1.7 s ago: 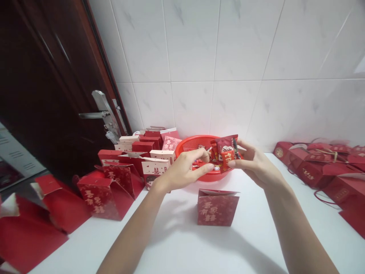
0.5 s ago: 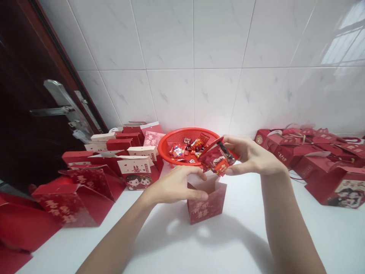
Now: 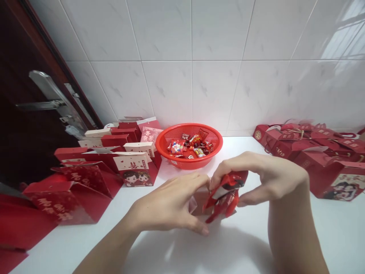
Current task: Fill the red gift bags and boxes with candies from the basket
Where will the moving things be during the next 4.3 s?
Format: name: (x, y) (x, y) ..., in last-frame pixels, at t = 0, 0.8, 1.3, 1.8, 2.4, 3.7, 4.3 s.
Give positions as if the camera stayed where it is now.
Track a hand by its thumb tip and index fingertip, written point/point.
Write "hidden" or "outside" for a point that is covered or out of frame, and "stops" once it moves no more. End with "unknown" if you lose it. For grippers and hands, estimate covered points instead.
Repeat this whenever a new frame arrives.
red gift bag with gold characters: (204, 205) (206, 205) (203, 209) (202, 203) (203, 200) (198, 189) (198, 184)
handful of red wrapped candies: (225, 195) (219, 193) (207, 201) (204, 204) (204, 191) hidden hidden
left hand: (216, 233)/(221, 192) (216, 231)/(217, 189) (215, 228)/(213, 202) (210, 222)/(209, 193) (205, 201)/(205, 187) (189, 174)/(191, 173) (191, 163)/(202, 158)
right hand: (236, 207)/(214, 192) (222, 197)/(213, 198) (209, 205)/(201, 210) (213, 202)/(210, 213) (213, 186)/(212, 191) (212, 172)/(211, 173) (210, 172)/(203, 161)

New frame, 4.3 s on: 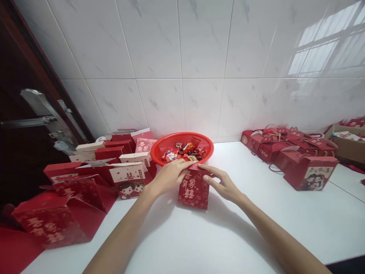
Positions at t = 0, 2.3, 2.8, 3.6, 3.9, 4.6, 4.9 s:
red gift bag with gold characters: (194, 188) (305, 194) stops
red gift bag with gold characters: (55, 219) (67, 224) (161, 223) (191, 201) stops
left hand: (186, 169)/(196, 164) (74, 191)/(64, 205) (137, 211)/(130, 221) (185, 156)/(186, 155) (178, 173)/(175, 169) (193, 148)/(197, 146) (202, 155)/(204, 148)
right hand: (204, 175)/(197, 166) (214, 211)/(211, 218) (205, 200)/(201, 197) (218, 179)/(212, 175) (220, 175)/(216, 173) (216, 181)/(212, 177) (214, 183)/(209, 180)

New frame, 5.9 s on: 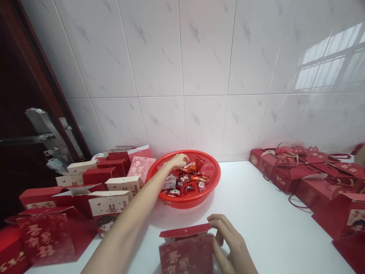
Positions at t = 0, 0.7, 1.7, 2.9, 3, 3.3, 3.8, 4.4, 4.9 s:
left hand: (184, 166)/(189, 164) (196, 190)/(199, 187) (177, 199)/(194, 187) (185, 174)/(185, 176) (184, 174)/(184, 176) (178, 194)/(179, 189) (178, 201)/(184, 194) (176, 201)/(178, 199) (185, 178)/(187, 175)
right hand: (216, 233)/(206, 229) (214, 238)/(203, 232) (213, 237)/(202, 235) (213, 235)/(202, 234) (213, 235)/(202, 234) (213, 237)/(202, 236) (212, 239)/(202, 239) (211, 240)/(203, 241) (212, 240)/(204, 241)

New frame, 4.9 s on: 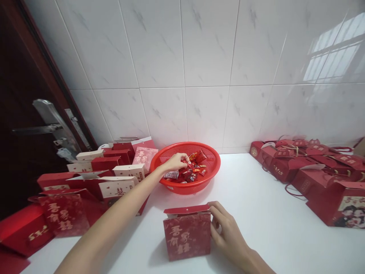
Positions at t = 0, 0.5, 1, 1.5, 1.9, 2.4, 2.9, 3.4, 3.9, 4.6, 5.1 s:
left hand: (186, 167)/(187, 165) (188, 166)/(183, 168) (186, 185)/(195, 181) (188, 176)/(190, 179) (188, 181)/(194, 181) (186, 183)/(192, 185) (193, 171)/(194, 165) (193, 169)/(192, 162) (194, 164)/(193, 158) (197, 160)/(195, 161) (196, 157)/(194, 162)
right hand: (210, 220)/(203, 221) (210, 220)/(201, 219) (209, 220)/(203, 222) (210, 220)/(203, 221) (209, 220)/(201, 222) (208, 221)/(201, 222) (214, 208)/(208, 207) (196, 159)/(195, 157) (192, 158)/(193, 157) (195, 152)/(196, 153) (195, 153)/(197, 156)

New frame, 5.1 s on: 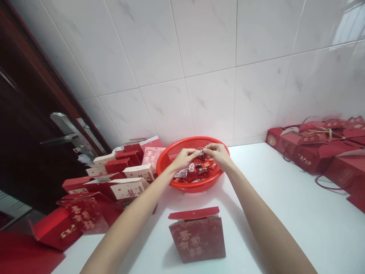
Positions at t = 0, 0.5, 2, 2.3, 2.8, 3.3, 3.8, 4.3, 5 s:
handful of red and white wrapped candies: (202, 155) (202, 153) (203, 150) (204, 151) (206, 148) stops
right hand: (201, 149)/(204, 151) (201, 148)/(203, 150) (204, 146)/(205, 148) (205, 145)/(206, 146) (207, 143)/(208, 144) (204, 144)/(206, 147) (206, 143)/(207, 145) stops

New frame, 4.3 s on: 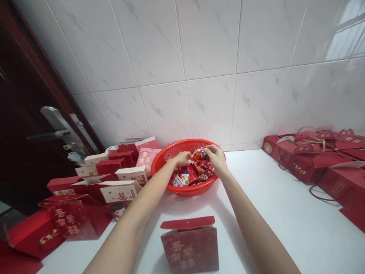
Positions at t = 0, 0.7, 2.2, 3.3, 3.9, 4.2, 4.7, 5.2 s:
red gift bag with gold characters: (190, 247) (190, 247) (190, 247) (190, 247) (190, 247) (190, 247) (195, 246) (203, 245)
handful of red and white wrapped candies: (201, 154) (204, 152) (203, 152) (198, 149) (185, 158) (185, 164) (203, 178) (208, 200)
left hand: (187, 166)/(192, 160) (202, 155)/(201, 154) (191, 160)/(190, 156) (194, 141)/(193, 146) (175, 155)/(181, 151) (171, 166)/(174, 153) (178, 249)/(192, 244) (186, 211)/(195, 220)
right hand: (204, 148)/(204, 150) (205, 147)/(206, 148) (207, 146)/(207, 147) (203, 143)/(204, 144) (190, 147)/(191, 148) (189, 151)/(190, 153) (204, 165)/(205, 164) (205, 191)/(200, 198)

